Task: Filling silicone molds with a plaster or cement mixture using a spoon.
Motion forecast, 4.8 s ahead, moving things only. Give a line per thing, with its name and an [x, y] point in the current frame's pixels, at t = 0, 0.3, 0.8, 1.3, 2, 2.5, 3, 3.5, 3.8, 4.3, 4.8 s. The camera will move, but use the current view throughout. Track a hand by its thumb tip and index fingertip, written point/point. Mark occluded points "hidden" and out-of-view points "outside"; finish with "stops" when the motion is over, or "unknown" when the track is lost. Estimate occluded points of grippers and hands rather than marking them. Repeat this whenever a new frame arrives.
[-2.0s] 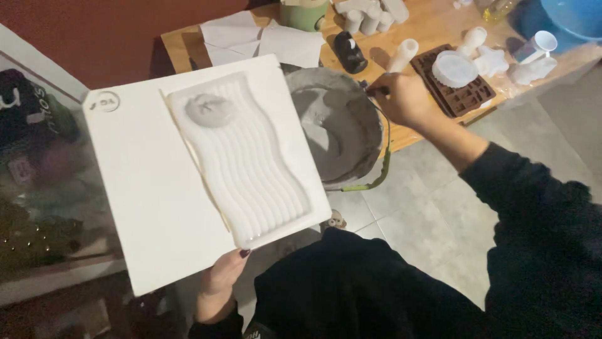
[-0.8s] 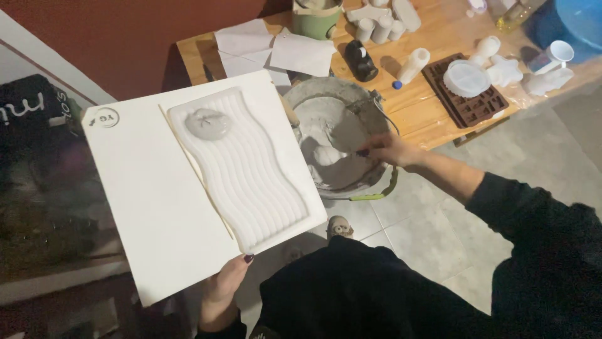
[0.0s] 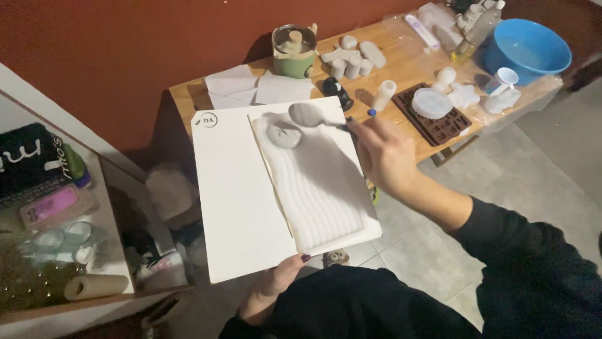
white square board: [281, 180] [281, 178] [275, 180] [194, 211] [180, 227] [194, 209] [260, 185] [264, 186] [265, 186] [198, 199] [178, 216]
wavy white silicone mold: [309, 181] [310, 178] [302, 180] [226, 196] [209, 208] [223, 194] [290, 181] [292, 181] [292, 182] [228, 187] [209, 198]
spoon with dark handle: [337, 125] [334, 134] [347, 116] [337, 142] [330, 187] [345, 161] [341, 130] [311, 158] [328, 138] [331, 142] [315, 182]
left hand: [306, 257]/[306, 262] [304, 259]/[303, 262] [295, 256]/[295, 249] [240, 290]/[243, 268] [234, 300]/[233, 271] [238, 277]/[226, 240] [285, 256]/[288, 247] [284, 260]/[283, 223] [283, 262]/[289, 240] [236, 278]/[232, 252] [227, 286]/[228, 259]
right hand: [365, 140]/[353, 124] [360, 150]/[349, 135] [375, 124]/[365, 120] [350, 147]/[344, 145] [336, 186]/[332, 185] [362, 166]/[355, 162] [366, 140]/[361, 128] [342, 178]/[326, 164] [356, 150]/[347, 141] [342, 153]/[337, 150] [325, 184]/[320, 182]

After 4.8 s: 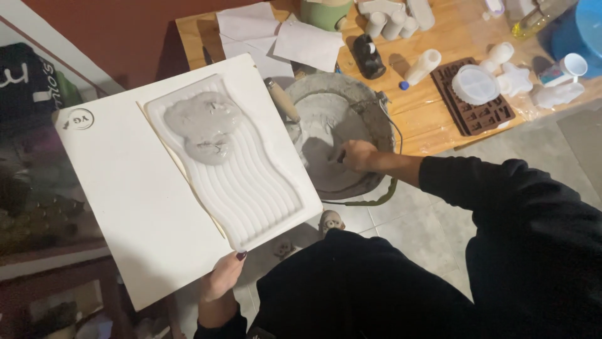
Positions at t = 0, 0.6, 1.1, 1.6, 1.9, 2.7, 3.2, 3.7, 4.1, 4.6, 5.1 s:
white square board: [191, 176] [194, 160] [246, 151] [270, 152] [265, 158] [269, 146] [235, 149] [170, 173] [164, 176] hidden hidden
wavy white silicone mold: [224, 161] [227, 150] [276, 147] [303, 150] [297, 156] [300, 147] [268, 147] [209, 159] [200, 159] hidden hidden
spoon with dark handle: [336, 156] [341, 149] [418, 96] [352, 141] [370, 125] [369, 102] [385, 122] [338, 137] [331, 167] [352, 150] [375, 149]
left hand: [235, 253]/[238, 226] [234, 241]/[224, 201] [268, 232]/[267, 197] [287, 233]/[289, 200] [282, 241]/[287, 218] [280, 228]/[284, 199] [258, 235]/[262, 213] [225, 255]/[219, 218] [220, 256]/[210, 215] unknown
right hand: [346, 160]/[341, 157] [357, 154]/[347, 148] [450, 112]/[434, 99] [377, 162]/[368, 147] [401, 149]/[390, 128] [401, 120]/[386, 114] [397, 124]/[393, 118] [351, 147]/[352, 145] [339, 166]/[344, 165] [364, 156]/[360, 153] [393, 157]/[385, 153]

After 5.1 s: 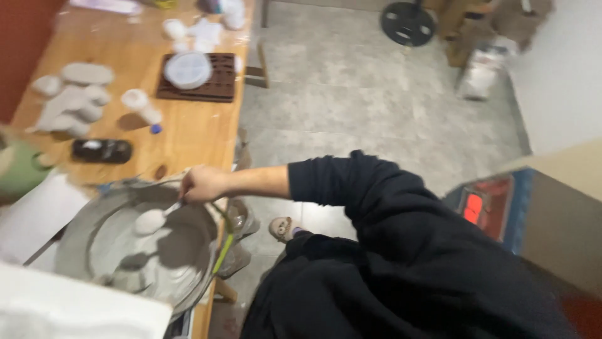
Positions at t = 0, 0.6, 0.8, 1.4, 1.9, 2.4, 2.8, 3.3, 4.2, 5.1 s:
spoon with dark handle: [172, 209] [87, 186] [45, 276] outside [105, 260] [126, 252] [181, 263] [155, 262] outside [91, 246]
right hand: [189, 198]/[184, 201] [120, 176]/[107, 178] [87, 257]/[65, 260] outside [135, 242]/[125, 250] [145, 241]/[132, 245] [186, 258]/[185, 249] [168, 252]/[165, 253] outside [114, 235]/[107, 235]

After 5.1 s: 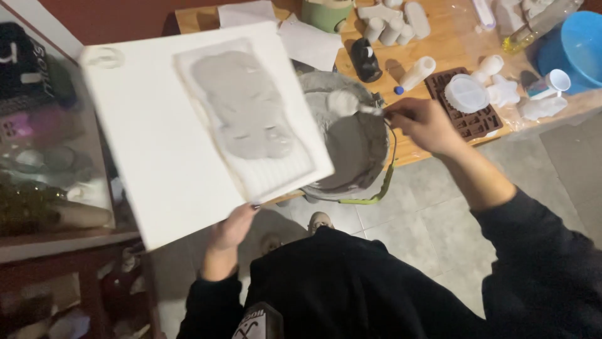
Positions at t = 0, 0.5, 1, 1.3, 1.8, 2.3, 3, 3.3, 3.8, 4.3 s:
white square board: [212, 130] [148, 174] [153, 166] [177, 158] [239, 145] [243, 142] [175, 151] [149, 174] [158, 171] [181, 155]
wavy white silicone mold: [245, 118] [177, 151] [189, 147] [211, 143] [269, 140] [276, 138] [209, 137] [184, 153] [192, 153] [213, 142]
spoon with dark handle: [373, 111] [328, 153] [313, 166] [339, 152] [347, 170] [323, 199] [350, 135] [318, 138] [322, 178] [345, 155]
left hand: [251, 208]/[242, 175] [218, 236]/[192, 201] [218, 231]/[192, 194] [226, 228]/[206, 187] [265, 216]/[265, 182] [269, 217]/[264, 176] [230, 226]/[210, 182] [216, 241]/[192, 198] [219, 238]/[199, 193] [225, 227]/[215, 195]
right hand: [391, 121]/[385, 116] [351, 166]/[344, 158] [327, 171]/[323, 171] [356, 161]/[350, 157] [373, 190]/[366, 174] [362, 214]/[350, 201] [359, 139]/[354, 132] [338, 149]/[334, 143] [327, 177]/[327, 178] [362, 162]/[357, 159]

